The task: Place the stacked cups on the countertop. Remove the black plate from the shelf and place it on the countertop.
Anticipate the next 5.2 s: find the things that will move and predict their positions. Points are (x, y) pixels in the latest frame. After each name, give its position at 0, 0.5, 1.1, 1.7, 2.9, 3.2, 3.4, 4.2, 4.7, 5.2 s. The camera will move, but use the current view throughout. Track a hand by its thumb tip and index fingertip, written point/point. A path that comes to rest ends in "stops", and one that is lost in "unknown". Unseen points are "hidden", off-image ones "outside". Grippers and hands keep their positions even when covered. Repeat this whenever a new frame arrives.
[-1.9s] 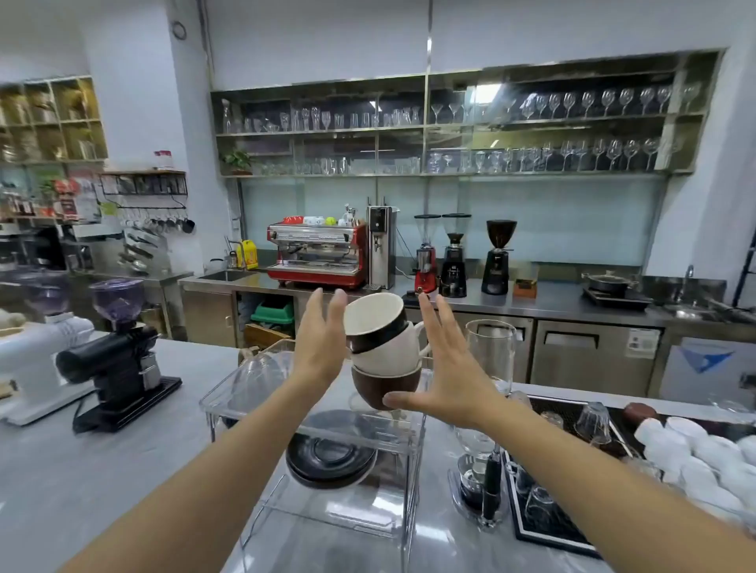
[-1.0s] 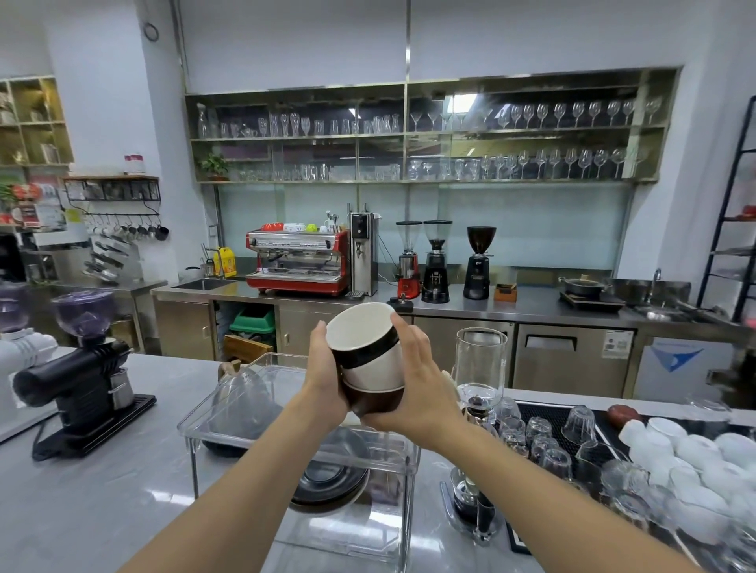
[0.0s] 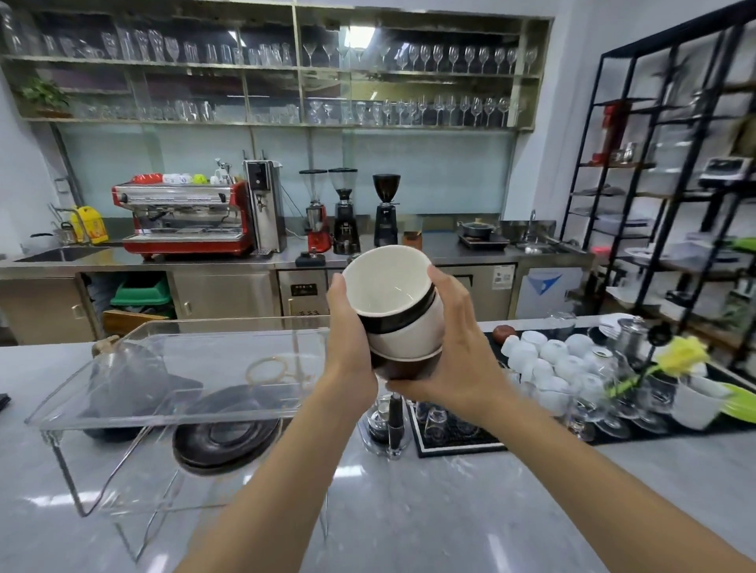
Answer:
black cup with white interior: (389, 289) (411, 401) (401, 443) (399, 451) (396, 457) stops
white cup: (408, 337) (427, 443) (415, 484) (414, 491) stops
brown cup with white interior: (404, 365) (428, 470) (417, 505) (417, 509) stops
left hand: (341, 273)/(388, 279) (372, 391)/(413, 390) (367, 439)/(402, 434) (363, 450)/(393, 443) (368, 512)/(368, 493) outside/(355, 556) outside/(305, 562) (198, 487)/(184, 455) (212, 414)/(207, 389) (218, 420)/(206, 389)
right hand: (387, 382)/(427, 268) (414, 484)/(443, 379) (407, 513)/(424, 427) (402, 509)/(423, 430) (438, 528)/(440, 483) (406, 566)/(401, 531) outside/(350, 549) (220, 478)/(236, 427) (244, 432)/(266, 398) (241, 422)/(269, 384)

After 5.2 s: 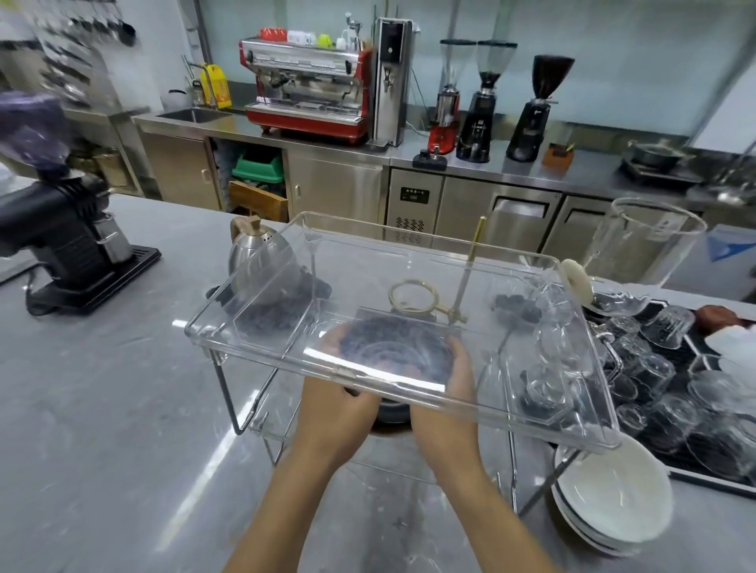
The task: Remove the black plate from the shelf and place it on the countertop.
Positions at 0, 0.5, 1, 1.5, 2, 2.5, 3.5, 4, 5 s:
black saucer: (396, 365) (386, 412) (364, 531) outside outside outside outside outside outside
left hand: (388, 369)/(375, 323) (388, 426)/(356, 366) (365, 572)/(325, 478) outside outside outside outside outside outside/(719, 541)
right hand: (406, 372)/(444, 331) (399, 413)/(437, 359) (382, 528)/(428, 453) outside outside outside outside outside outside

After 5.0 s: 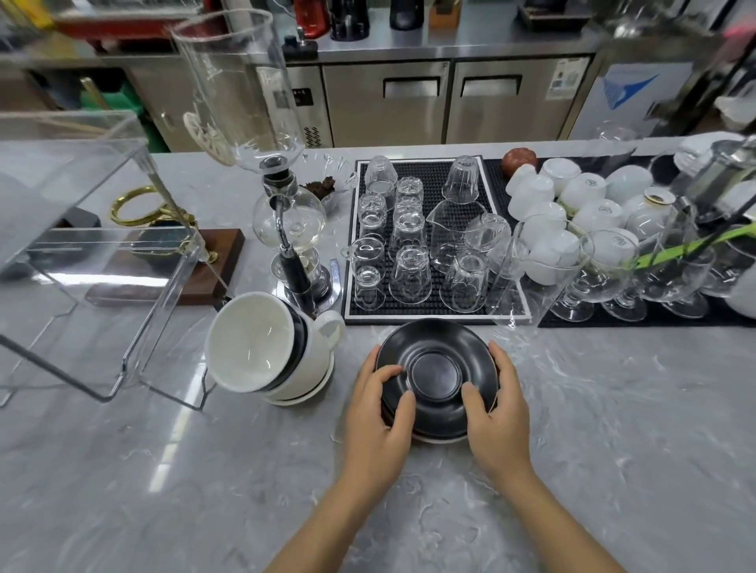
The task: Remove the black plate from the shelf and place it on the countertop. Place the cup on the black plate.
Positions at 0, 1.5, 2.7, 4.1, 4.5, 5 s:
black cup with white interior: (256, 343) (256, 343) (254, 342) (438, 351) (440, 360) (441, 362)
left hand: (410, 392)/(407, 368) (240, 389)/(223, 382) (269, 394)/(204, 328) (413, 389)/(410, 323) (418, 397)/(411, 331) (424, 398)/(412, 334)
right hand: (465, 384)/(488, 343) (346, 316)/(341, 303) (275, 383)/(274, 281) (459, 400)/(473, 316) (462, 411)/(467, 328) (465, 411)/(465, 335)

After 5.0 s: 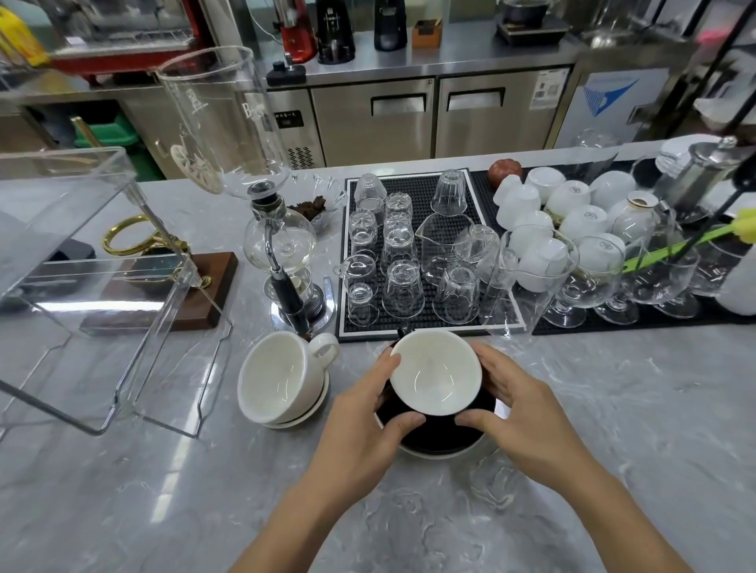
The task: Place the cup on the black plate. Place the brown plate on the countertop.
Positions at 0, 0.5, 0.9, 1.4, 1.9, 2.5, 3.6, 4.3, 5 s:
black cup with white interior: (435, 376) (434, 374) (434, 375) (434, 375) (434, 375) (439, 377) (640, 438) (628, 424) (629, 426)
black saucer: (436, 413) (436, 413) (436, 413) (432, 403) (433, 403) (437, 404) (625, 456) (613, 444) (605, 449)
left hand: (420, 413)/(404, 350) (411, 421)/(393, 364) (385, 415)/(382, 416) (393, 392)/(374, 434) (397, 390)/(371, 429) (405, 395)/(376, 433) (609, 454)/(571, 483) (600, 433)/(561, 462) (425, 419)/(423, 451)
right hand: (462, 425)/(457, 347) (466, 420)/(476, 348) (495, 387)/(495, 367) (476, 374)/(484, 370) (473, 370)/(481, 368) (475, 375)/(484, 366) (689, 444)/(689, 428) (679, 439)/(667, 428) (562, 382)/(561, 363)

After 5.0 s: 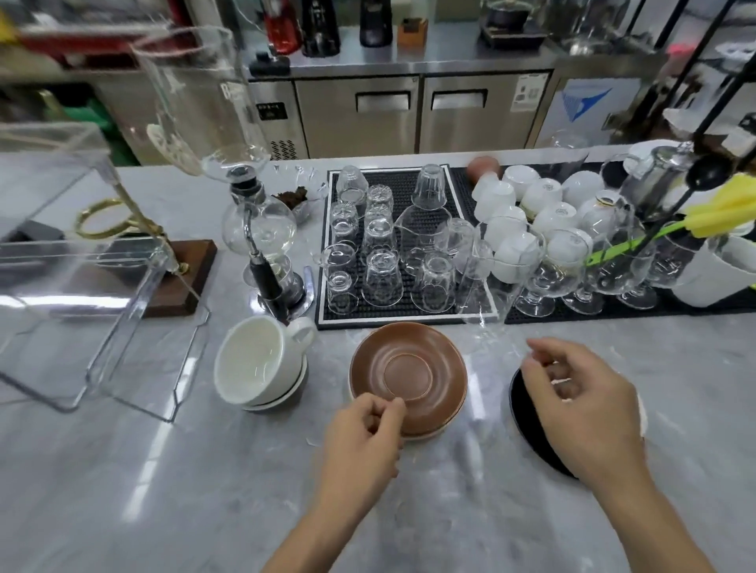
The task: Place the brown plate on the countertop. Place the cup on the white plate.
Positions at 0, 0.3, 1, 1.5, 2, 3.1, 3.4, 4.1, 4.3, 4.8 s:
brown saucer: (408, 377) (408, 377) (406, 377) (406, 400) (316, 497) (286, 515) (279, 520) (279, 513) stops
left hand: (398, 400)/(395, 430) (351, 390)/(346, 426) (361, 389)/(346, 426) (355, 422)/(329, 468) (257, 533)/outside (226, 554)/outside (204, 546)/outside (236, 426)/(198, 411) (258, 416)/(198, 366) (281, 409)/(208, 334)
right hand: (525, 361)/(525, 344) (453, 373)/(459, 365) (450, 371)/(474, 401) (455, 393)/(488, 431) (364, 484)/(400, 520) (327, 493)/(363, 518) (328, 470)/(370, 501) (302, 384)/(324, 365) (287, 383)/(310, 320) (269, 394)/(291, 306)

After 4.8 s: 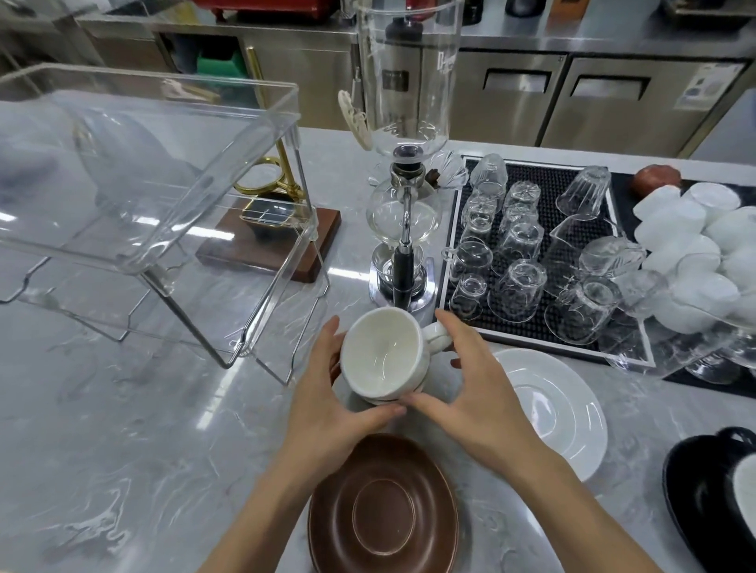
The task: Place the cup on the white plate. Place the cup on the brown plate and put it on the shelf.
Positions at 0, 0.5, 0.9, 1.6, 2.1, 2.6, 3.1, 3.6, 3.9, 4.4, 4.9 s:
white cup: (385, 353) (384, 353) (425, 336) (542, 384) (550, 399) (552, 405) (560, 406) stops
brown cup with white interior: (384, 399) (384, 399) (384, 399) (384, 399) (384, 399) (384, 399) (384, 399) (384, 399) (384, 399) (388, 366) (387, 373)
left hand: (408, 415)/(346, 316) (406, 414)/(345, 323) (446, 410)/(386, 309) (539, 452)/(530, 353) (546, 465)/(536, 359) (563, 472)/(531, 347) (478, 424)/(434, 329) (383, 419)/(339, 346) (381, 414)/(341, 342) (391, 405)/(357, 340) (382, 403)/(338, 331)
right hand: (399, 397)/(434, 308) (402, 392)/(430, 309) (442, 385)/(488, 301) (609, 444)/(620, 374) (609, 456)/(618, 395) (606, 460)/(626, 400) (523, 439)/(578, 356) (425, 420)/(466, 331) (401, 416)/(440, 330) (397, 409)/(405, 338) (389, 423)/(409, 338)

